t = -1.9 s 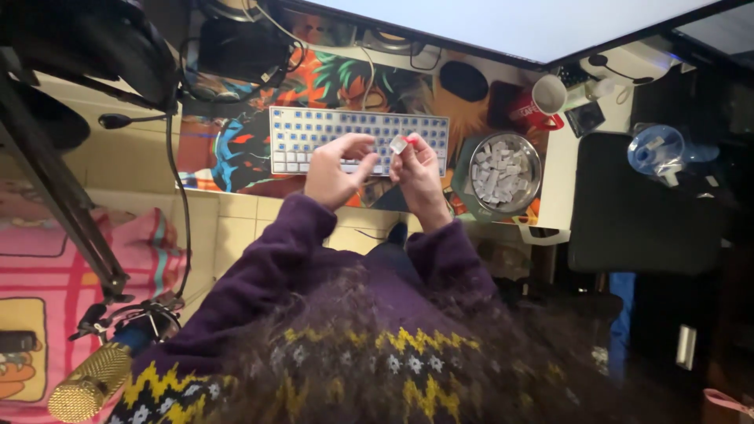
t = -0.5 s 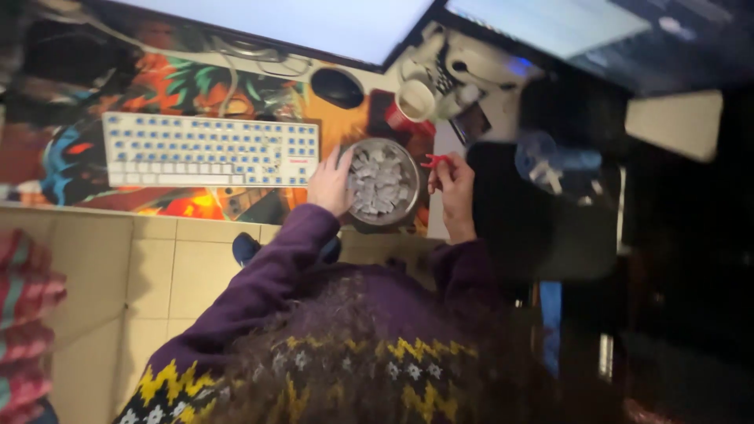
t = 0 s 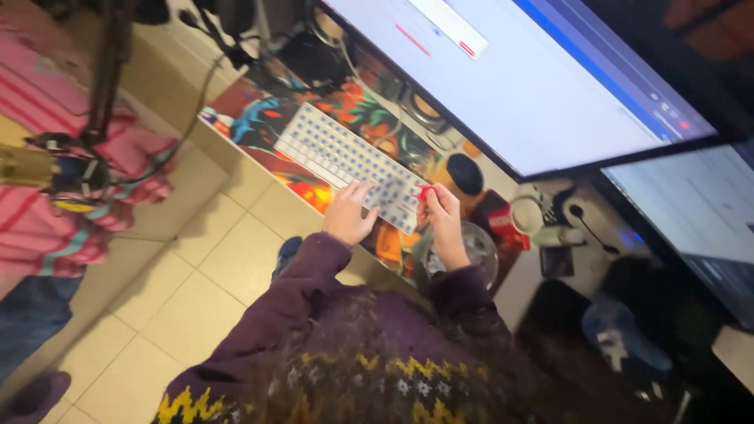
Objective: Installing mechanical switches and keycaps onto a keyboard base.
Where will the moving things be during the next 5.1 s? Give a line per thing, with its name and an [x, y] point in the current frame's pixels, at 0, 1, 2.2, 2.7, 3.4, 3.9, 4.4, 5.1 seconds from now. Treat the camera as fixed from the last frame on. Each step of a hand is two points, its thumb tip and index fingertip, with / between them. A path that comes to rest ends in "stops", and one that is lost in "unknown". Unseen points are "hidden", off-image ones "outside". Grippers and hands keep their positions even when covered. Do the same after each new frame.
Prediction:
white mechanical keyboard: [351, 167] [358, 176] [388, 176] [390, 176] [392, 177] [391, 179] stops
red keycap puller: [424, 192] [404, 219] hidden [399, 211] stops
left hand: [376, 209]/[374, 185] [349, 180]/[350, 159] [347, 195]/[391, 156] [353, 197]/[402, 161] [360, 194]/[405, 163] [361, 189]/[402, 163] stops
right hand: [430, 188]/[421, 196] [410, 217]/[404, 226] [377, 206]/[379, 208] [396, 206]/[397, 213] [382, 207]/[382, 209] [396, 216]/[404, 216] [389, 213]/[390, 211] [377, 218]/[381, 214]

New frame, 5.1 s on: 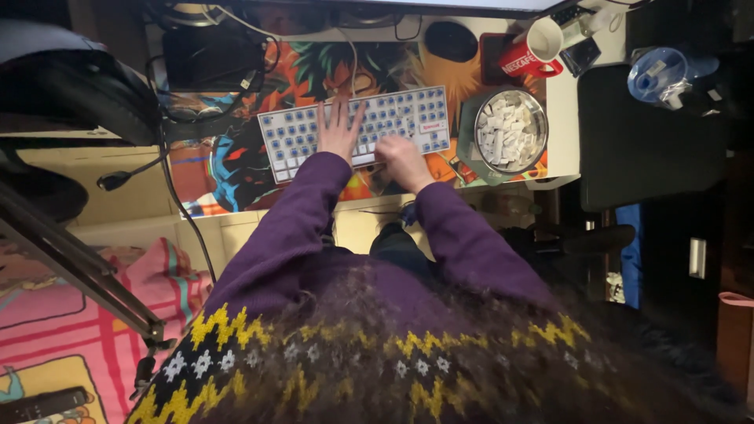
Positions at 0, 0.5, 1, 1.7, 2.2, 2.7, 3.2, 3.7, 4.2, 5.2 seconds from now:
white mechanical keyboard: [355, 134] [357, 128] [367, 132] [413, 159] [413, 159] [413, 159] [413, 159] [413, 159] [333, 149] [329, 139]
red keycap puller: [392, 146] [397, 145] [395, 148] [410, 131] [436, 139] [490, 125] [520, 112] [549, 119] [479, 125] [357, 147]
white keycap: hidden hidden hidden [397, 134] [387, 141] [443, 131] [455, 148] hidden hidden hidden
left hand: [346, 155]/[361, 99] [353, 161]/[363, 96] [358, 150]/[371, 97] [402, 138]/[400, 128] [391, 148]/[384, 133] [442, 141]/[439, 123] [460, 158]/[458, 136] [469, 156]/[465, 96] [388, 175]/[383, 168] [336, 185]/[318, 121]
right hand: [382, 166]/[382, 160] [389, 143]/[398, 148] [394, 144]/[400, 147] [414, 129]/[414, 131] [439, 136]/[438, 140] [497, 117]/[497, 123] [527, 107]/[525, 113] [552, 117]/[552, 120] [484, 120]/[485, 124] [356, 149]/[357, 148]

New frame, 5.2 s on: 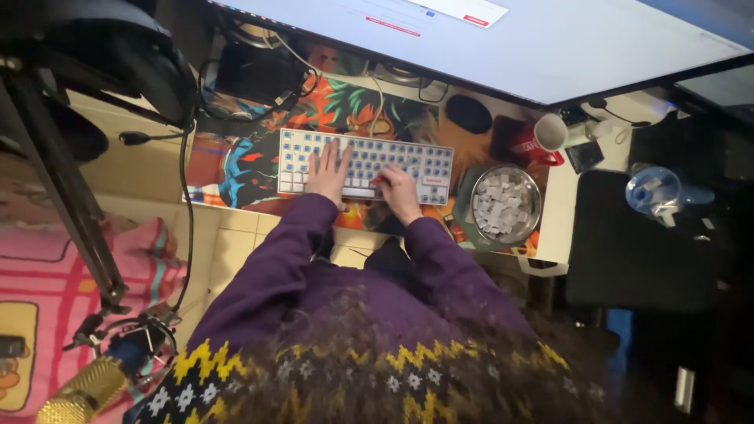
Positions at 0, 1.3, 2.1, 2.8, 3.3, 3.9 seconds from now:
white mechanical keyboard: [365, 167] [382, 181] [382, 181] [382, 181] [370, 169] [388, 159]
red keycap puller: [379, 179] [428, 155] [502, 183] [567, 198] [436, 168] [393, 171]
white keycap: hidden [418, 160] [449, 182] hidden hidden hidden
left hand: [347, 209]/[347, 145] [409, 169]/[409, 142] [439, 183]/[438, 172] [475, 205]/[479, 161] [371, 206]/[373, 200] [357, 201]/[350, 150]
right hand: [377, 180]/[380, 180] [428, 154]/[428, 156] [512, 179]/[507, 182] [580, 195]/[579, 199] [438, 163]/[437, 168] [387, 167]/[395, 173]

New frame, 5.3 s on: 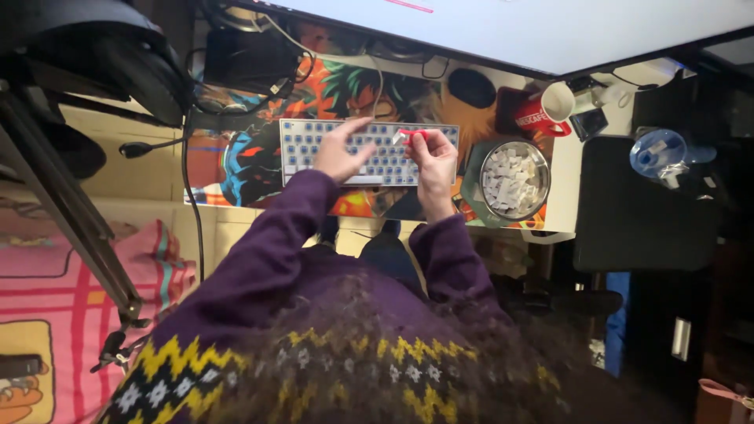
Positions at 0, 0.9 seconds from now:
red keycap puller: [413, 137] [547, 174]
white keycap: [399, 138] [465, 185]
left hand: [377, 160]/[369, 115] [442, 180]/[444, 172]
right hand: [417, 134]/[415, 136] [555, 171]/[552, 178]

